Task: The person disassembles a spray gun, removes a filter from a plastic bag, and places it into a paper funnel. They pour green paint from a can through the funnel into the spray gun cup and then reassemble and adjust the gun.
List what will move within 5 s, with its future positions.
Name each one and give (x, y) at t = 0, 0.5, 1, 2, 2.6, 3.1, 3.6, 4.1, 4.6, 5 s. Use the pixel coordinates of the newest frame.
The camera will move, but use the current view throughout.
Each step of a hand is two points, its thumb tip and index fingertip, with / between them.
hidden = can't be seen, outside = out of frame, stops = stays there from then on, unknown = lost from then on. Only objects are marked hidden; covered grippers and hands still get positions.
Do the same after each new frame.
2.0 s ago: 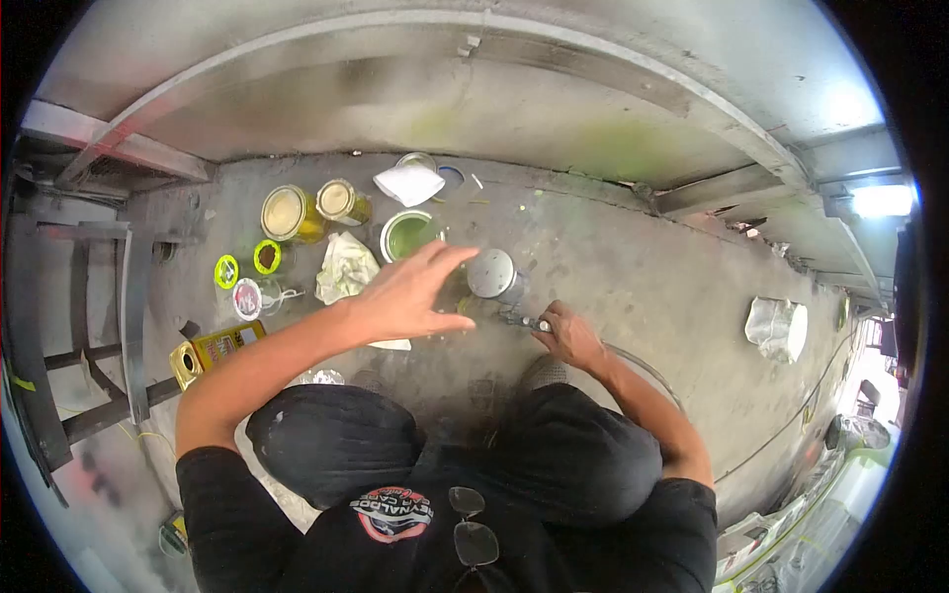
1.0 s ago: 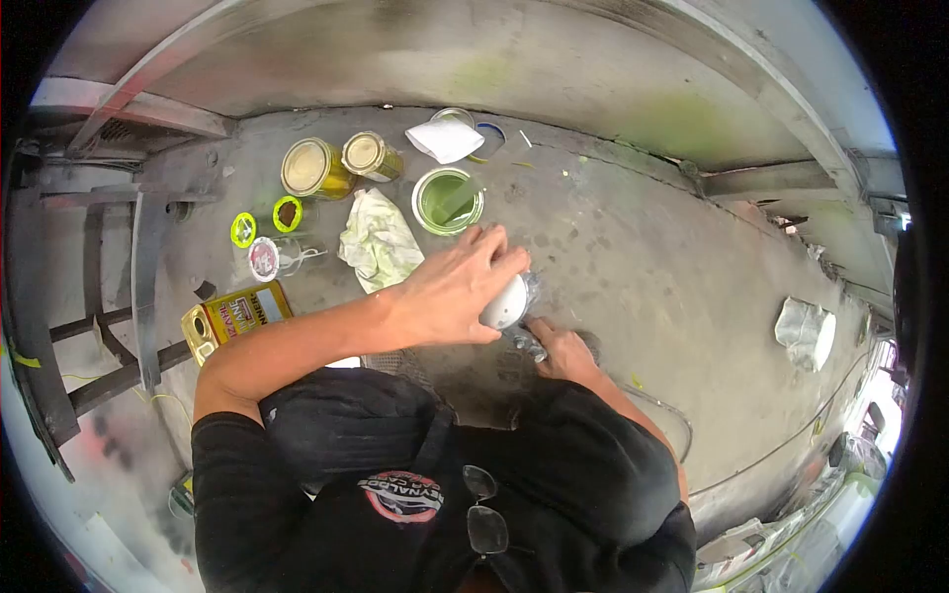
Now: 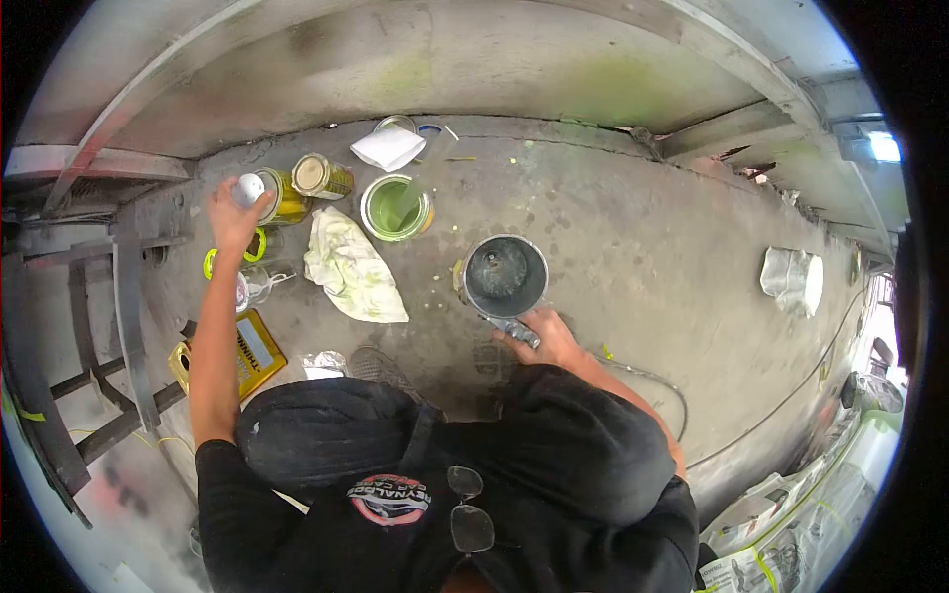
metal spray gun with cup: (504, 304) (496, 305) (495, 310) (494, 316) (522, 297) (365, 245) (161, 322) (174, 335) stops
small metal air cap (nozzle): hidden hidden hidden (443, 272) (360, 285) (384, 304) hidden hidden hidden hidden
left hand: (268, 195)/(234, 179) (272, 186)/(238, 169) (443, 326)/(446, 314) (420, 285)/(456, 250) (356, 282)/(369, 273) (378, 300)/(391, 291) (377, 313)/(388, 308) (361, 317)/(364, 325) (354, 318)/(356, 328) (353, 316)/(355, 325)
right hand: (498, 336)/(499, 315) (502, 336)/(500, 309) (520, 340)/(500, 297) (508, 347)/(497, 314) (507, 330)/(503, 302) (395, 298)/(369, 261) (206, 329)/(164, 315) (203, 327)/(170, 320) (194, 320)/(170, 314) (189, 316)/(156, 312)

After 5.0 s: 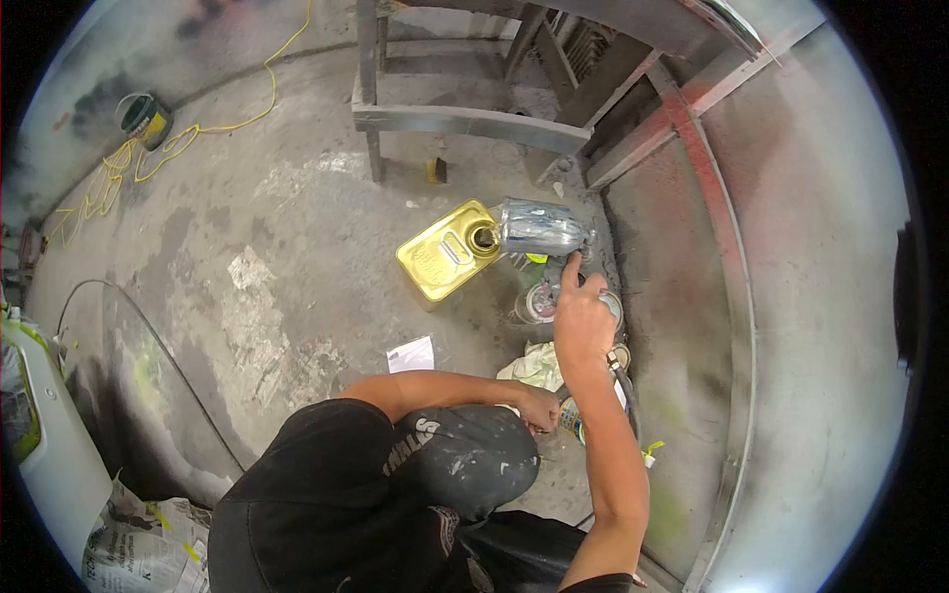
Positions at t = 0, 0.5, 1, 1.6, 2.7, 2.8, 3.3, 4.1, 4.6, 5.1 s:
metal spray gun with cup: (549, 252) (623, 362) (679, 522) (674, 531) (662, 519) (664, 519) (661, 518) (654, 518) stops
small metal air cap (nozzle): hidden hidden (636, 473) (654, 486) (667, 496) (662, 491) (664, 493) (661, 491) stops
left hand: (549, 431)/(539, 430) (560, 429)/(556, 426) (646, 469)/(638, 472) (661, 482)/(653, 485) (676, 492)/(678, 486) (670, 489)/(669, 484) (674, 492)/(675, 482) (674, 487)/(674, 479) (671, 496)/(671, 489) (665, 493)/(669, 485)
right hand: (574, 301)/(582, 257) (611, 412)/(641, 378) (670, 528)/(647, 515) (668, 540)/(646, 523) (642, 528)/(637, 516) (643, 526)/(638, 519) (638, 526)/(635, 519) stops

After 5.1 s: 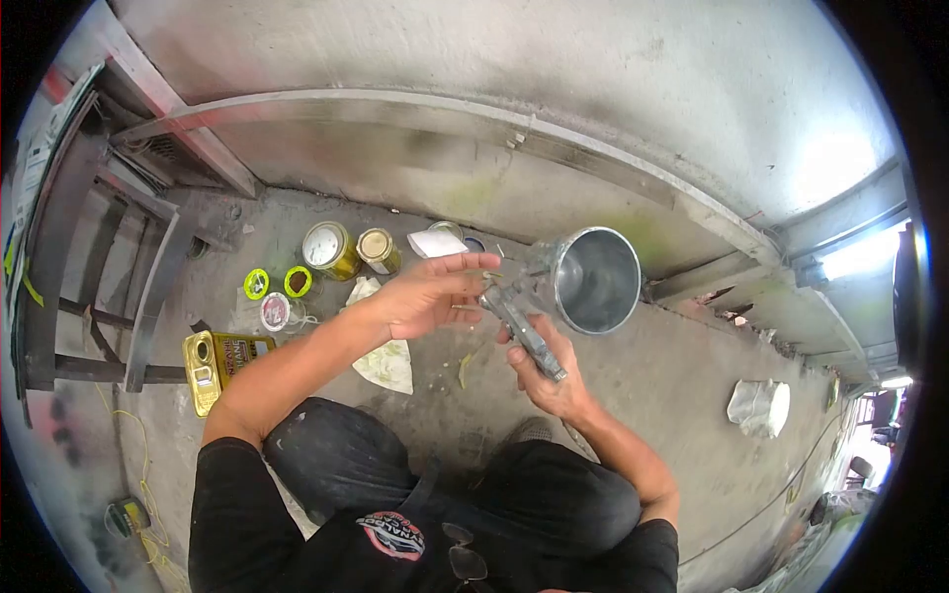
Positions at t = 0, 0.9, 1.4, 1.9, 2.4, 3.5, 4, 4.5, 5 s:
metal spray gun with cup: (534, 311) (541, 296) (529, 301) (564, 298) (535, 306) (538, 313) (521, 326) (518, 330) (529, 324)
small metal air cap (nozzle): (488, 292) (482, 290) (470, 295) (508, 305) (484, 291) (495, 286) (483, 297) (483, 300) (491, 295)
left hand: (479, 282)/(496, 259) (481, 271)/(489, 281) (480, 256)/(490, 290) (466, 240)/(507, 296) (476, 270)/(495, 291) (495, 266)/(515, 283) (490, 273)/(495, 295) stops
right hand: (505, 351)/(511, 331) (534, 335)/(509, 326) (508, 345)/(500, 334) (607, 317)/(523, 335) (503, 345)/(502, 322) (510, 349)/(511, 329) (492, 359)/(495, 342) (493, 361)/(495, 346) (499, 351)/(503, 342)

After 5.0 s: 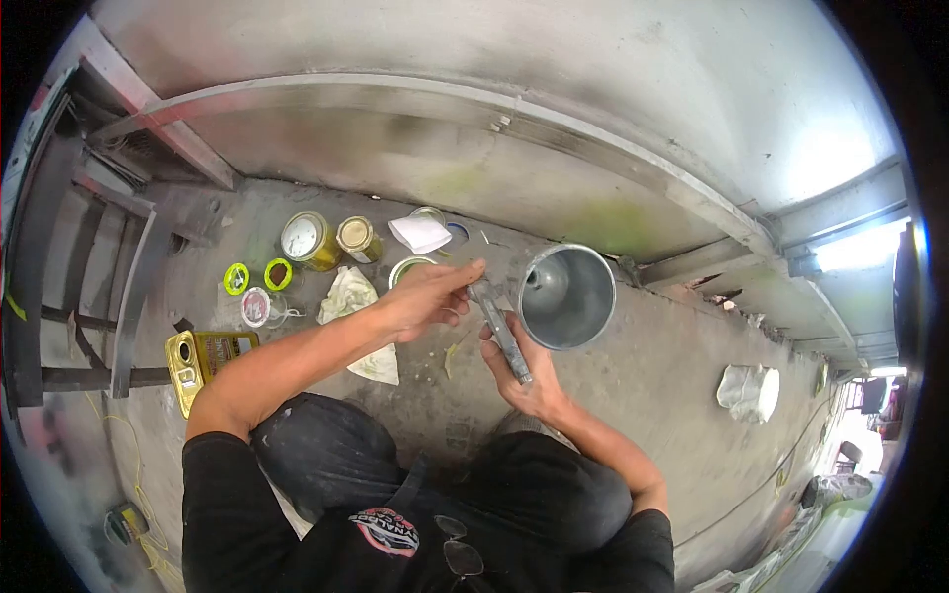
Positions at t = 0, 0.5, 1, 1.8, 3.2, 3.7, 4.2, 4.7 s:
metal spray gun with cup: (516, 316) (534, 280) (479, 193) (386, 244) (457, 189) (444, 198) stops
small metal air cap (nozzle): (476, 286) (474, 276) (405, 213) hidden (381, 211) (370, 218) stops
left hand: (480, 263)/(474, 289) (460, 252)/(492, 290) (495, 331)/(492, 338) (441, 192)/(359, 104) (493, 339)/(477, 342) (489, 342)/(473, 342) (490, 344)/(474, 340) (491, 342)/(480, 336)
right hand: (486, 345)/(490, 334) (541, 299)/(501, 312) (500, 196)/(453, 243) (370, 303)/(388, 276) (471, 214)/(442, 253) (449, 226)/(432, 262) (448, 227)/(434, 263) (430, 263)/(435, 272)

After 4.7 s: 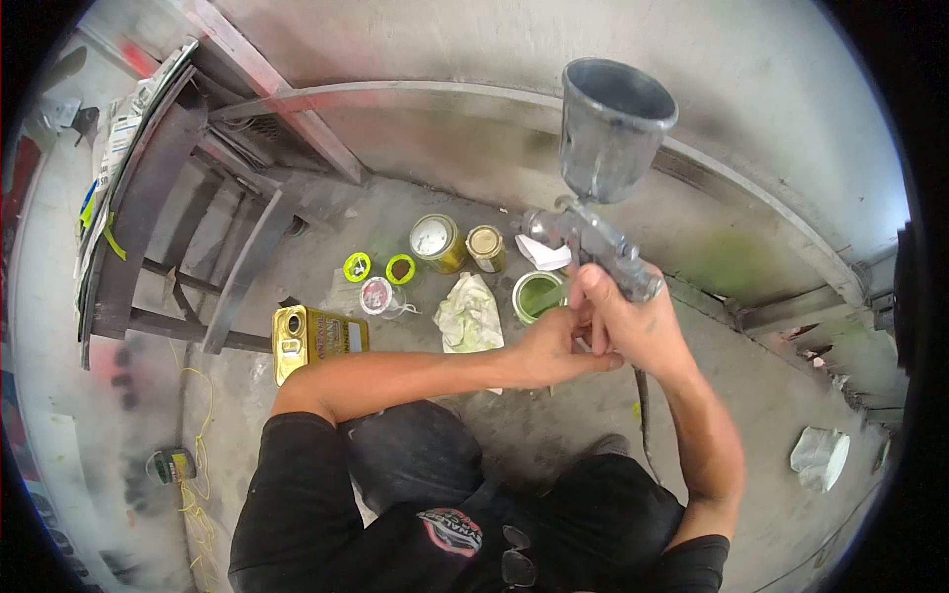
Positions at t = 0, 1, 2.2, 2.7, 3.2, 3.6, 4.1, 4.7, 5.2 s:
metal spray gun with cup: (601, 215) (582, 214) (583, 240) (588, 252) (602, 299) (577, 288) (602, 279) (621, 296) (571, 390)
small metal air cap (nozzle): (532, 224) hidden (515, 242) (529, 247) (538, 260) (544, 270) (550, 280) (578, 294) (556, 400)
left hand: (612, 358)/(603, 350) (580, 292)/(596, 270) (595, 465)/(625, 440) (598, 460)/(631, 433) (597, 389)/(615, 357) (586, 371)/(598, 349) (573, 471)/(606, 446) (531, 436)/(565, 399) (438, 342)/(439, 323)
right hand: (579, 269)/(577, 281) (562, 302)/(563, 293) (557, 295)/(566, 286) (558, 312)/(569, 285) (586, 362)/(584, 318) (574, 371)/(572, 342) (583, 335)/(588, 323) (603, 353)/(608, 318) (577, 429)/(579, 408)

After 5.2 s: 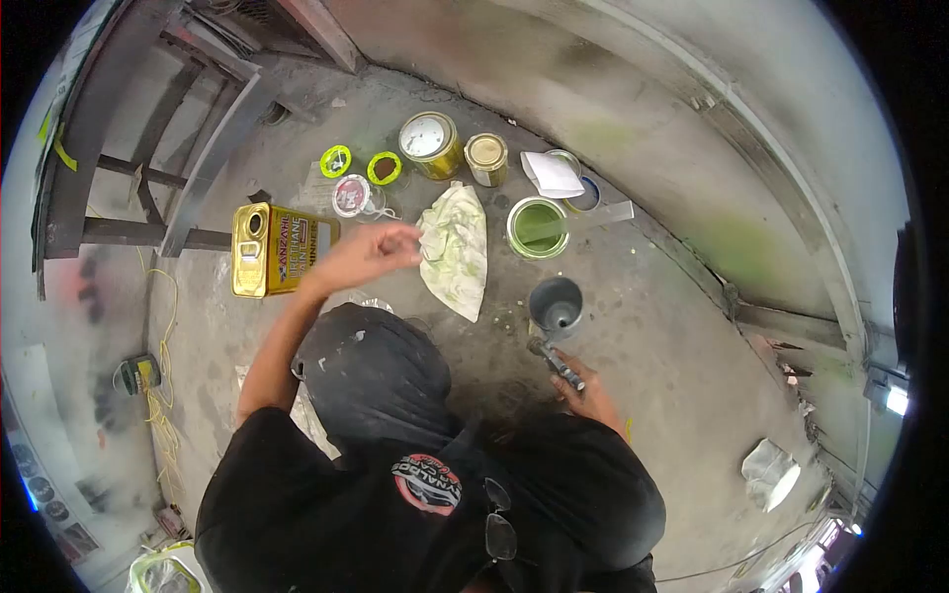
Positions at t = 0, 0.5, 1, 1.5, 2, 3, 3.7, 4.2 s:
metal spray gun with cup: (553, 337) (559, 328) (617, 364) stops
clear plastic bag with white filter: (375, 305) (375, 305) (375, 321) (372, 228) (477, 224) (641, 188) (605, 188) (608, 208)
left hand: (416, 262)/(420, 238) (349, 336)/(325, 321) (364, 337)/(340, 333) (339, 243)/(350, 231) (459, 258)/(433, 172) (625, 182)/(642, 153) (576, 115)/(580, 104) (586, 145)/(602, 164)
right hand: (553, 382)/(559, 358) (576, 358)/(578, 360) (641, 317)/(648, 294) (466, 268)/(466, 248) (510, 232)/(505, 229) (668, 248)/(647, 229) (659, 241)/(635, 252) (669, 241)/(649, 250)

